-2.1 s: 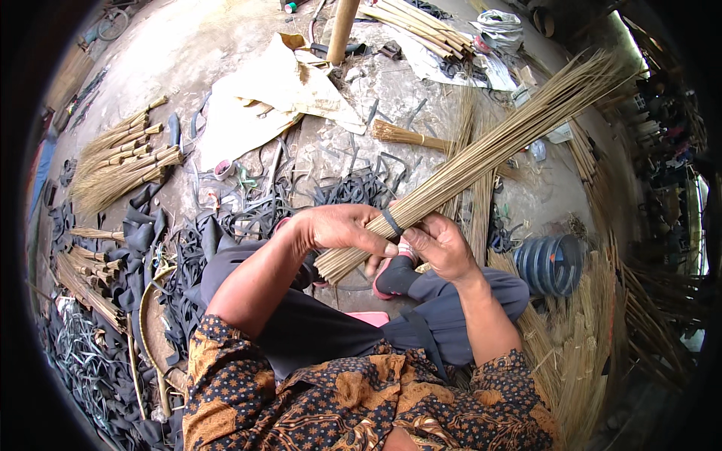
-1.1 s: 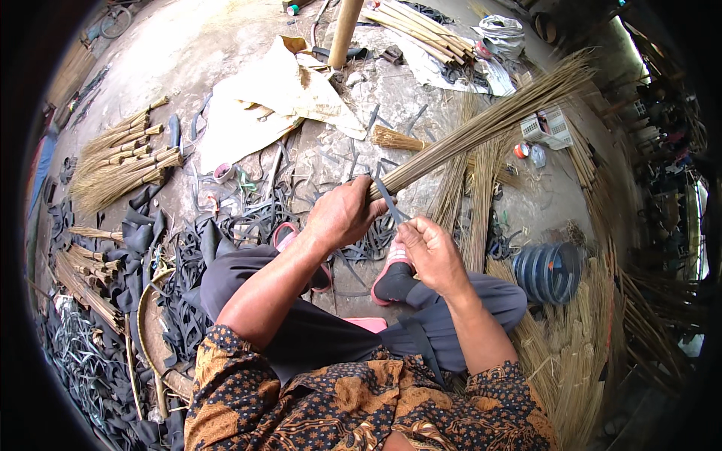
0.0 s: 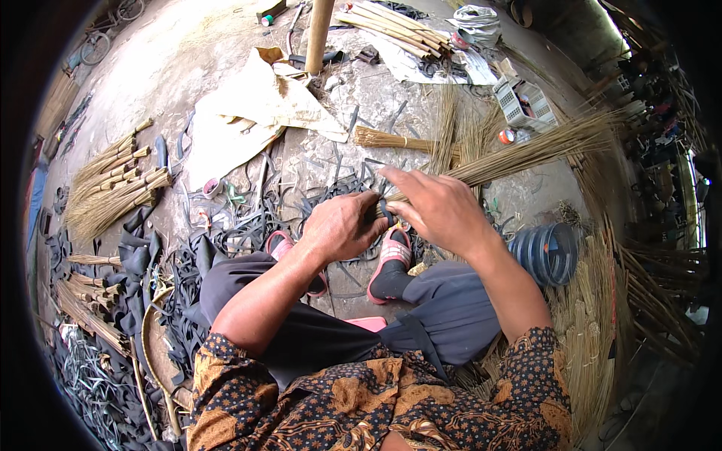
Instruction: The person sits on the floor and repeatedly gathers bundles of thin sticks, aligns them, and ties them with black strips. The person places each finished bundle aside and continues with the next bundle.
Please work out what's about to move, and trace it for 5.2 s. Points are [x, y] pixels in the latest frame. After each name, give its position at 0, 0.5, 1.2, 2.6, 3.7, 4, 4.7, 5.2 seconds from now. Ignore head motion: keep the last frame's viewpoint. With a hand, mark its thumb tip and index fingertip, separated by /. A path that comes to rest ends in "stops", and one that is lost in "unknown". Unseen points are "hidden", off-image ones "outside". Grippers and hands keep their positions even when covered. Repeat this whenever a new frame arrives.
bundle of thin sticks: [479, 170] [444, 152] [397, 83] [318, 62] [294, 167] [282, 135] [126, 117] hidden
black rubber strip: [382, 209] [372, 201] [368, 163] [384, 216] [371, 247] [369, 252] [178, 147] hidden
left hand: [384, 224]/[372, 210] [375, 215]/[358, 194] [375, 163]/[376, 169] [393, 106]/[384, 123] [347, 235]/[341, 249] [350, 189]/[345, 196] [178, 133]/[171, 141] [216, 197]/[215, 202]
right hand: [397, 208]/[394, 182] [386, 222]/[393, 218] [385, 181]/[397, 173] [367, 238]/[382, 236] [393, 261]/[395, 249] [367, 280]/[381, 248] [390, 257]/[396, 233] [486, 215]/[485, 202]

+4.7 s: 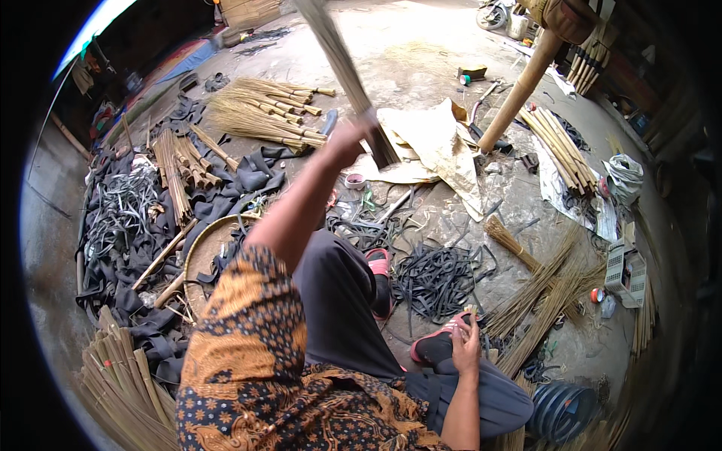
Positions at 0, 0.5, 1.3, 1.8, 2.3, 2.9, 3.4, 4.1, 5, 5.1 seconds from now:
bundle of thin sticks: [544, 319] [544, 319] [544, 319] [554, 320] [581, 318] [516, 154] [462, 230] [554, 288] [525, 228] [520, 207]
left hand: [381, 124]/[365, 123] [363, 189]/[357, 191] [349, 183]/[343, 186] [363, 188]/[356, 189] [404, 199]/[397, 196] [548, 251]/[533, 258] [421, 297]/[424, 292] [450, 340]/[452, 333] [515, 283]/[508, 284] [526, 264]/[517, 267]
right hand: [455, 327]/[472, 314] [547, 339]/[551, 330] [493, 352]/[520, 362] [508, 358]/[513, 361] [532, 350]/[535, 354] [502, 293]/[547, 260] [428, 288]/[448, 281] [524, 295]/[525, 276] [554, 325]/[537, 294] [541, 345]/[527, 312]

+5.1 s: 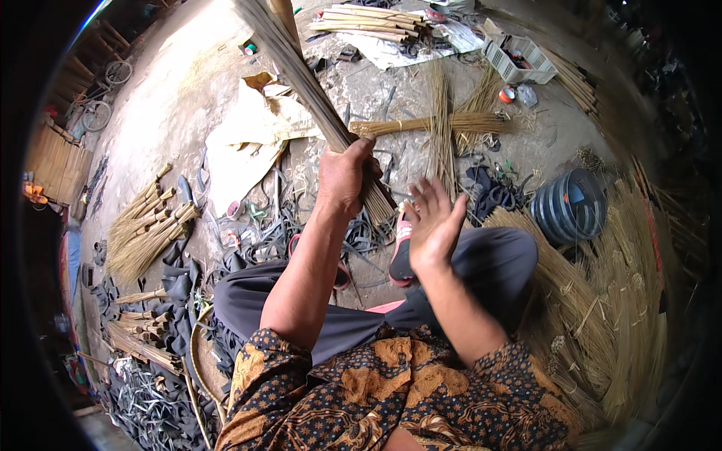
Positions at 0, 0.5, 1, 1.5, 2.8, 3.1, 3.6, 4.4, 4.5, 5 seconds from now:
bundle of thin sticks: [319, 107] [414, 117] [473, 122] [446, 119] [356, 91] [344, 120] [350, 113] [341, 95] [335, 98] [330, 116]
black rubber strip: hidden hidden hidden hidden hidden hidden [378, 187] [404, 216] [415, 218] [416, 221]
left hand: [373, 141]/[370, 152] [416, 216]/[410, 218] [414, 236]/[391, 216] [408, 237]/[399, 230] [302, 169]/[291, 164] [297, 178]/[287, 173] [301, 170]/[292, 168] [294, 178]/[282, 177] [290, 179]/[280, 178] [292, 182]/[278, 182]
right hand: [469, 188]/[430, 172] [440, 155]/[401, 150] [424, 150]/[414, 162] [452, 160]/[412, 155] [387, 217]/[390, 224] [390, 239]/[396, 234] [378, 193]/[374, 197] [407, 214]/[413, 219] [413, 223]/[421, 224] [397, 238]/[403, 235]

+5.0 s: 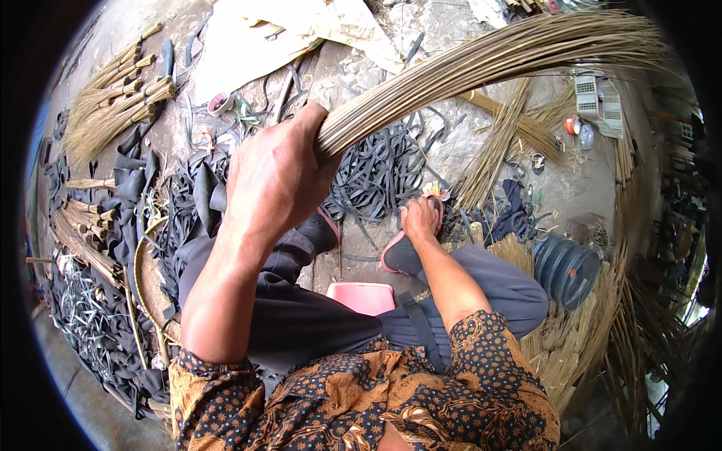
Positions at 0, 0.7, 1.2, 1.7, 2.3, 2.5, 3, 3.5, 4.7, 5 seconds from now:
bundle of thin sticks: [446, 74] [456, 91] [489, 91] [518, 142] [554, 264] [555, 239] [504, 165] [474, 123] [510, 173] [482, 157]
black rubber strip: [432, 203] [430, 202] [419, 173] [411, 162] [419, 245] [424, 245] [394, 169] [384, 191] [398, 181] [395, 187]
left hand: [340, 151]/[317, 139] [342, 158]/[325, 144] [359, 142]/[341, 130] [387, 167]/[384, 128] [405, 305]/[408, 272] [420, 298]/[414, 265] [384, 189]/[380, 174] [373, 159]/[356, 149] [387, 201]/[379, 185] [372, 186]/[365, 176]
right hand: [403, 211]/[410, 209] [403, 207]/[406, 205] [430, 195]/[423, 176] [414, 175]/[426, 149] [427, 216]/[431, 208] [424, 224]/[426, 199] [398, 169]/[396, 173] [402, 231]/[393, 236] [414, 167]/[396, 171] [418, 203]/[404, 206]

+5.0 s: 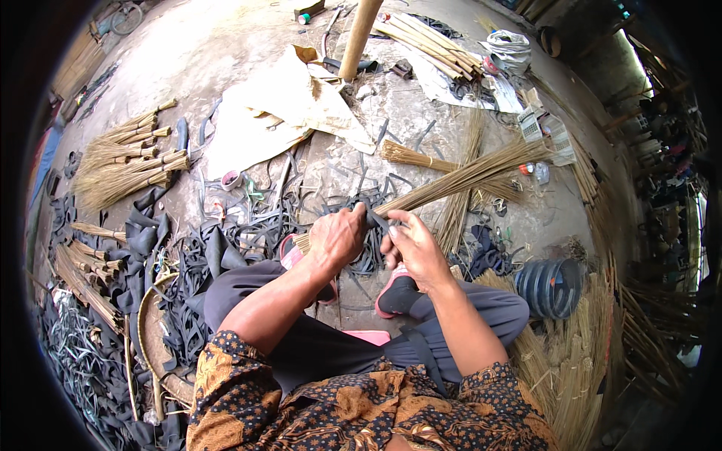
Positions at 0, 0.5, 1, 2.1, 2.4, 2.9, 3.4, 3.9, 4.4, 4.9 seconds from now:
bundle of thin sticks: [434, 191] [440, 174] [507, 223] [443, 172] [443, 145] [441, 158] [369, 120] [335, 138] [331, 172] [324, 155]
black rubber strip: [377, 220] [387, 227] [411, 260] [388, 223] [395, 203] [401, 208] [384, 241] [380, 253] [382, 263] [384, 269]
left hand: [361, 225]/[355, 219] [385, 226]/[368, 225] [423, 261]/[417, 276] [396, 230]/[382, 232] [399, 207]/[392, 210] [405, 214]/[394, 213] [410, 178]/[393, 186] [398, 150]/[389, 164] [366, 253]/[357, 264] [388, 233]/[380, 240]
right hand: [393, 223]/[384, 230] [411, 250]/[406, 267] [418, 245]/[416, 239] [403, 236]/[408, 237] [404, 223]/[414, 222] [417, 214]/[426, 207] [359, 262]/[372, 256] [376, 285]/[380, 255] [402, 267]/[402, 263] [378, 290]/[393, 262]

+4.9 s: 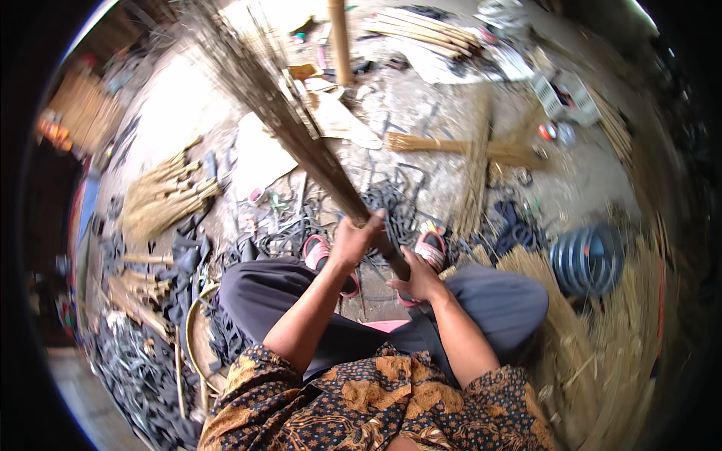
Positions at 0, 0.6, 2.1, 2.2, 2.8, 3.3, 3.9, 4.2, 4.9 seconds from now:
bundle of thin sticks: [316, 158] [161, 151] hidden hidden hidden hidden hidden hidden hidden
black rubber strip: [391, 256] [204, 157] hidden hidden hidden hidden hidden hidden hidden
greenish tied stick bundle: hidden hidden outside outside outside outside outside outside [588, 167]
left hand: [382, 218]/[379, 227] [208, 160]/[207, 162] [355, 150]/[348, 153] [353, 151]/[347, 154] [339, 162]/[338, 162] [332, 166]/[329, 168] [336, 168]/[333, 171] [343, 181]/[337, 181] [545, 184]/[537, 172]
right hand: [392, 278]/[407, 249] [415, 254]/[427, 234] outside outside outside outside outside [572, 448]/[575, 436] [493, 278]/[503, 262]

